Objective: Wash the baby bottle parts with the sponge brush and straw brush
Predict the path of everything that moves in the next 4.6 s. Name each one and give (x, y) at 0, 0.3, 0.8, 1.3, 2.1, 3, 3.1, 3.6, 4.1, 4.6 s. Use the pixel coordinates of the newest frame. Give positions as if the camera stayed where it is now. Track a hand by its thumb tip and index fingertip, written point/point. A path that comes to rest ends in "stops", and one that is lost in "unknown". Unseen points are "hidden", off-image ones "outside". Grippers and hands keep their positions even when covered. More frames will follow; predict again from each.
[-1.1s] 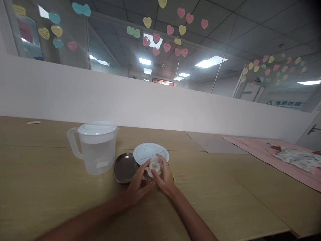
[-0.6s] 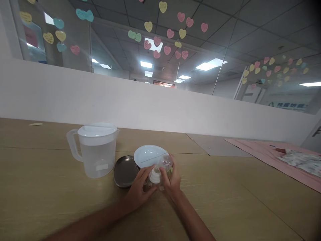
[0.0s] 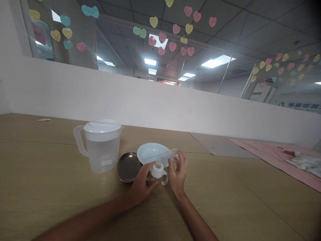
clear dome bottle cap: (174, 155) (161, 157) hidden hidden hidden hidden hidden hidden hidden hidden
white screw collar ring: (157, 171) (157, 170) (157, 169) (156, 169) (156, 168) (167, 156) (169, 154) (178, 152) (169, 155) (169, 158)
clear silicone nipple: (159, 165) (158, 163) (157, 163) (157, 163) (157, 162) (172, 153) (175, 152) (185, 151) (175, 156) (175, 157)
bottle straw with white weight: hidden hidden hidden hidden hidden (161, 164) (161, 162) (167, 158) (160, 160) hidden
left hand: (159, 182)/(156, 164) (158, 181)/(156, 164) (157, 179)/(155, 164) (157, 179)/(153, 162) (155, 180)/(152, 161) (156, 179)/(151, 161) (156, 175)/(152, 157) (157, 149)/(157, 153) (166, 159)/(169, 148) (175, 167)/(175, 155)
right hand: (170, 163)/(176, 152) (164, 165)/(157, 159) (156, 170)/(159, 165) (159, 169)/(157, 164) (164, 163)/(163, 153) (165, 160)/(166, 152) (170, 157)/(170, 150) (182, 152)/(181, 150) (169, 159)/(173, 151) (175, 155)/(171, 153)

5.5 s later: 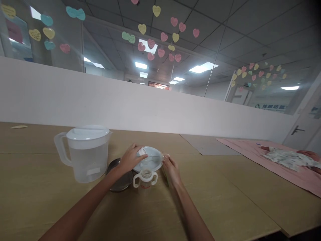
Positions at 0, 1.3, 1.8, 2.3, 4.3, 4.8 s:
white screw collar ring: (141, 153) (138, 163) stops
clear plastic pitcher with lid: (89, 154) hidden hidden (102, 145) hidden (95, 149)
right hand: (165, 157)/(162, 154) (154, 170)/(153, 179) stops

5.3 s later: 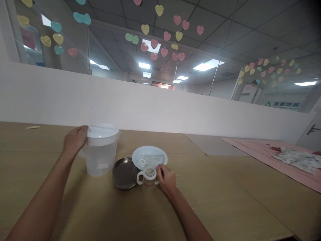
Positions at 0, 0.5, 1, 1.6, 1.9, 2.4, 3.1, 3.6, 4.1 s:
bottle straw with white weight: hidden hidden hidden (151, 152) (151, 149) (147, 145) (137, 148) (123, 173) hidden
round translucent straw connector disc: hidden hidden hidden hidden (154, 139) (151, 136) (141, 139) hidden hidden
yellow sponge brush with green handle: hidden (169, 166) (175, 158) (163, 153) (165, 153) (158, 158) (161, 160) (163, 159) (167, 153)
left hand: (89, 128)/(87, 129) (154, 150)/(153, 155) (149, 157)/(151, 159) (156, 145)/(156, 148) (154, 139)/(155, 145) (149, 134)/(154, 136) (141, 140)/(141, 141) (133, 154)/(131, 156) (149, 161)/(151, 158)
right hand: (159, 168)/(158, 172) (173, 166)/(171, 165) (175, 168)/(172, 167) (167, 164)/(163, 159) (168, 163)/(165, 158) (168, 166)/(163, 161) (169, 168)/(165, 163) (172, 167)/(167, 162) (173, 165)/(171, 157)

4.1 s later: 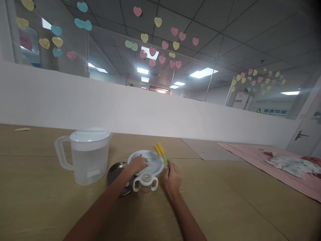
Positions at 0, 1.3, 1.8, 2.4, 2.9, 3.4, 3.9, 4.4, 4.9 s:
clear dome bottle cap: (147, 165) (122, 164) (121, 166) (119, 170) stops
clear silicone nipple: hidden hidden hidden (151, 167) (156, 149) (149, 144) (121, 165) (117, 179) (117, 179)
left hand: (146, 165)/(147, 163) (123, 161)/(129, 156) (134, 163)/(137, 160) (149, 170)/(151, 170) (154, 151)/(154, 148) (149, 149)/(152, 140) (123, 163)/(123, 161) (128, 162)/(129, 162) (141, 168)/(140, 170)

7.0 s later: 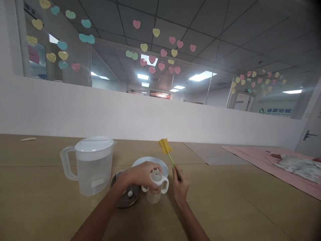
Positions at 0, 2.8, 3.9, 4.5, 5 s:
baby bottle with white handles: (155, 184) (157, 194) stops
bottle straw with white weight: (130, 191) (130, 191) (132, 169) (148, 160) (151, 162)
round translucent straw connector disc: hidden hidden (134, 158) (152, 153) (155, 157)
yellow sponge brush with green handle: (170, 157) (173, 184) stops
thin wire straw brush: hidden (155, 166) (167, 146) (169, 144) (167, 147)
right hand: (175, 171)/(175, 165) (165, 160)/(164, 160) (173, 139)/(168, 145) (171, 140)/(168, 148) (171, 140)/(168, 147)

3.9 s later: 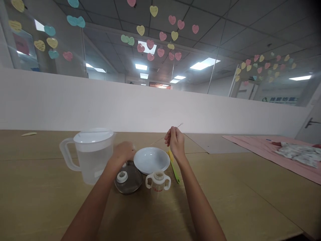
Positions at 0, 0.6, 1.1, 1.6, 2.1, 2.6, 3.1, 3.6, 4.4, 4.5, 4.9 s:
bottle straw with white weight: (132, 159) (147, 149) (150, 150) (151, 147) (151, 147) (160, 142) (163, 147) (141, 143) (150, 148) (149, 150) (126, 165)
round translucent straw connector disc: (134, 149) (152, 143) (155, 146) (156, 144) (157, 144) (168, 139) (173, 143) (149, 139) (153, 141) (156, 140) (158, 161)
thin wire straw brush: (168, 135) (169, 133) (167, 136) (161, 135) (161, 138) (178, 135) (185, 137) (212, 142) (153, 163) stops
left hand: (134, 152)/(131, 153) (150, 149)/(150, 149) (154, 147)/(153, 152) (155, 145)/(154, 150) (157, 145)/(157, 151) (163, 143)/(162, 145) (166, 148)/(167, 151) (145, 140)/(149, 137) (152, 147)/(153, 147) (149, 149)/(148, 148) (126, 172)/(122, 170)
right hand: (173, 128)/(168, 135) (172, 128)/(168, 137) (171, 129)/(168, 136) (160, 133)/(158, 140) (162, 132)/(158, 138) (193, 124)/(185, 130) (199, 124)/(194, 130) (218, 137)/(215, 139) (151, 144)/(150, 144) (154, 143)/(152, 143) (161, 161)/(159, 161)

